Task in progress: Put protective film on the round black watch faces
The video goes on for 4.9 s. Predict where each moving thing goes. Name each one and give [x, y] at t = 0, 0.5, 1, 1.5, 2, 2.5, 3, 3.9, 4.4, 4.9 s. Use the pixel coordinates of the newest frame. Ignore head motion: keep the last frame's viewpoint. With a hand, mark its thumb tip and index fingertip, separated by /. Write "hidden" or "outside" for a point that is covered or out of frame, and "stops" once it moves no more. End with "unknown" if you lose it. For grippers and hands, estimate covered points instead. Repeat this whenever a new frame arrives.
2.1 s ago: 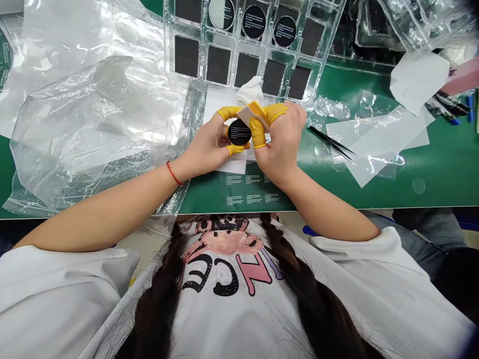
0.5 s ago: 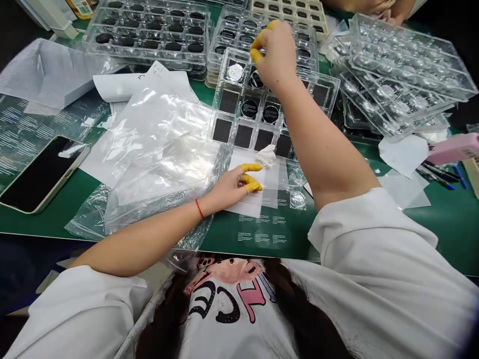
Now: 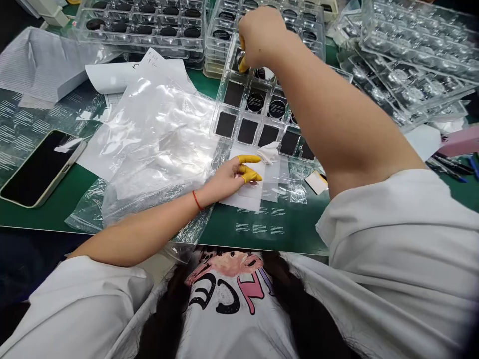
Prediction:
round black watch: [241, 63] [260, 182] [254, 177] [257, 176] [252, 176] [254, 172] [254, 166] [262, 178] stops
crumpled white wiping cloth: [269, 153] [269, 153] [269, 153] [267, 153] [246, 167] [254, 156] [269, 164] hidden hidden hidden
clear sheet of printed films: [260, 216] [260, 224] [261, 221] [262, 224] [260, 221] [261, 219] [266, 215] [276, 218] stops
left hand: [258, 173]/[259, 160] [269, 199]/[270, 165] [259, 192]/[263, 164] [262, 192]/[260, 164] [261, 189]/[258, 163] [264, 188]/[257, 157] [264, 186]/[252, 149] [268, 196]/[267, 165] stops
right hand: [249, 64]/[247, 49] [268, 177]/[262, 177] [323, 157]/[322, 156] [268, 156]/[268, 145] [253, 171]/[245, 167] [259, 161]/[255, 161] [277, 160]/[274, 162] [270, 171]/[272, 175] stops

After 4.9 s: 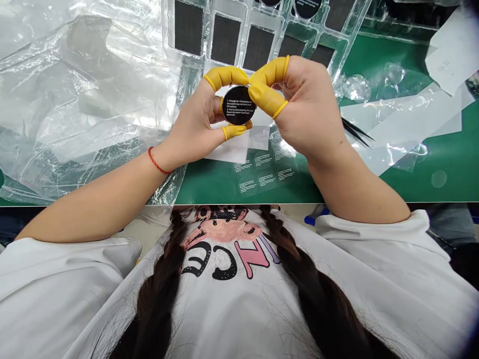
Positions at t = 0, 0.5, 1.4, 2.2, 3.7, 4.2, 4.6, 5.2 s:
right hand: [250, 92]/[252, 100] [266, 90]/[267, 95] [251, 93]/[262, 102] [241, 92]/[254, 98] [250, 92]/[257, 100] [245, 92]/[256, 99] [243, 93]/[256, 98] [249, 91]/[253, 102]

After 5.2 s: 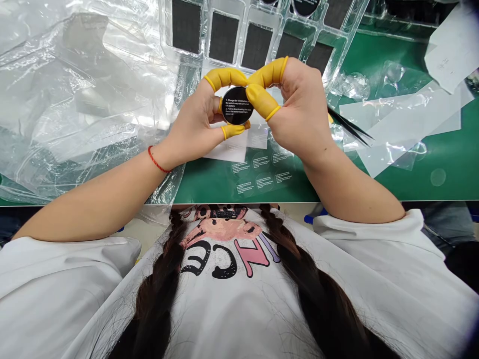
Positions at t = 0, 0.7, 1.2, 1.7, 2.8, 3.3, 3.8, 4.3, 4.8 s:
round black watch: [237, 106] [235, 106] [236, 107] [235, 106] [236, 107] [234, 104] [235, 111] [236, 106] outside
small white and yellow squeegee: hidden [316, 116] [306, 94] [269, 88] [240, 129] [288, 102] [245, 125] [278, 93] [274, 101]
round protective film with white text: [237, 106] [235, 106] [236, 107] [235, 106] [236, 107] [234, 104] [235, 111] [236, 106] outside
left hand: [246, 132]/[245, 85] [242, 130]/[243, 89] [243, 132]/[240, 91] [245, 131]/[240, 91] [246, 135]/[242, 96] [243, 130]/[239, 90] [241, 133]/[241, 94] [243, 132]/[241, 93] [229, 97]/[228, 79]
right hand: [247, 89]/[251, 99] [315, 130]/[321, 116] [299, 98]/[298, 93] [269, 96]/[275, 91] [241, 124]/[235, 126] [284, 92]/[287, 84] [252, 115]/[239, 117] [282, 89]/[277, 83] outside

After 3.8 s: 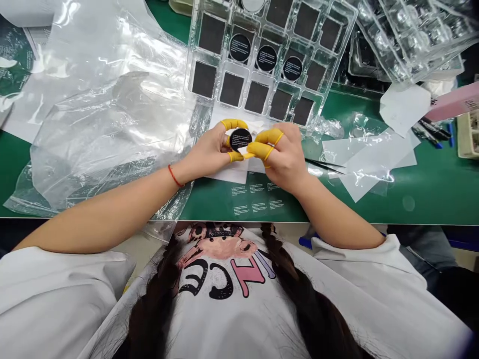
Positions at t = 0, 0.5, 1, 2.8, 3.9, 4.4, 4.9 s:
round black watch: [240, 141] [241, 137] [253, 14] hidden hidden hidden hidden
small white and yellow squeegee: [248, 152] [275, 130] [271, 135] stops
clear sheet of printed films: [257, 191] [257, 189] [259, 183] [254, 177] [256, 178] [254, 180] [256, 184]
clear plastic watch tray with black pads: [266, 59] [266, 59] [266, 59] outside outside stops
round protective film with white text: [240, 141] [241, 137] [253, 14] hidden hidden hidden hidden
left hand: [245, 158]/[246, 129] [247, 158]/[246, 127] [237, 130]/[236, 116] [235, 120]/[235, 120] [237, 122]/[236, 118] [232, 124]/[235, 118] [234, 130]/[240, 119]
right hand: [256, 145]/[243, 146] [279, 128]/[274, 123] outside/[250, 1] outside unknown

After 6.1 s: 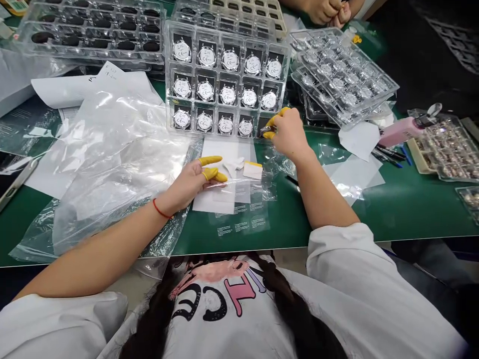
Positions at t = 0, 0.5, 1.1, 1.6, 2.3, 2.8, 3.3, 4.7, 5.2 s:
round black watch: [267, 129] [232, 188] [228, 187] [225, 181] [222, 181] [224, 179] [200, 152] [231, 185] [232, 186]
crumpled white wiping cloth: [235, 166] [235, 166] [235, 166] [228, 173] [216, 186] [243, 165] [240, 161] stops
clear sheet of printed films: [241, 211] [238, 228] [238, 227] [239, 225] [238, 225] [238, 219] [236, 185] [236, 219] [236, 221]
left hand: [221, 168]/[222, 159] [236, 195]/[233, 162] [233, 202]/[235, 173] [232, 198]/[231, 174] [235, 199]/[231, 175] [236, 194]/[227, 169] [216, 168]/[201, 139] [238, 201]/[233, 173] [240, 202]/[234, 174]
right hand: [266, 132]/[266, 126] [237, 179]/[232, 177] [268, 156]/[266, 150] [228, 187]/[221, 189] [223, 187]/[214, 186] [245, 164]/[238, 161] [253, 177]/[250, 155] [232, 179]/[238, 183] [231, 182]/[237, 181]

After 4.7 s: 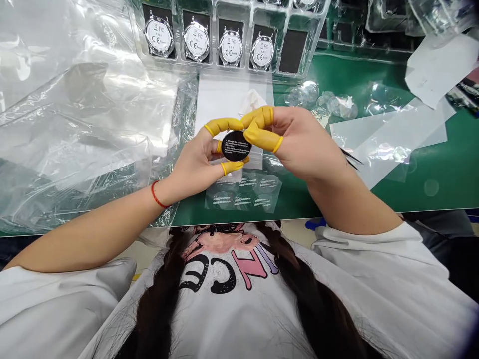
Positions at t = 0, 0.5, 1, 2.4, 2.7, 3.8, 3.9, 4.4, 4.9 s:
round black watch: [237, 146] [238, 147] [238, 148] [232, 139] [233, 143] [232, 139] [232, 139] [289, 43] hidden
small white and yellow squeegee: hidden hidden hidden [261, 115] [238, 123] [291, 109] [285, 120] stops
round protective film with white text: [237, 147] [238, 148] [237, 148] [232, 139] [233, 143] [232, 139] [232, 139] [289, 43] hidden
left hand: [247, 167]/[240, 128] [248, 168]/[241, 129] [249, 169]/[241, 130] [241, 159]/[234, 127] [247, 163]/[237, 131] [242, 160]/[235, 124] [243, 160]/[236, 124] [242, 154]/[229, 113] [239, 150]/[233, 119]
right hand: [239, 133]/[247, 140] [237, 138]/[245, 139] [238, 139]/[246, 140] [263, 122]/[257, 121] [237, 129]/[232, 130] [284, 119]/[276, 108] [290, 111]/[288, 103] [288, 50]/[292, 25] [262, 60]/[259, 39]

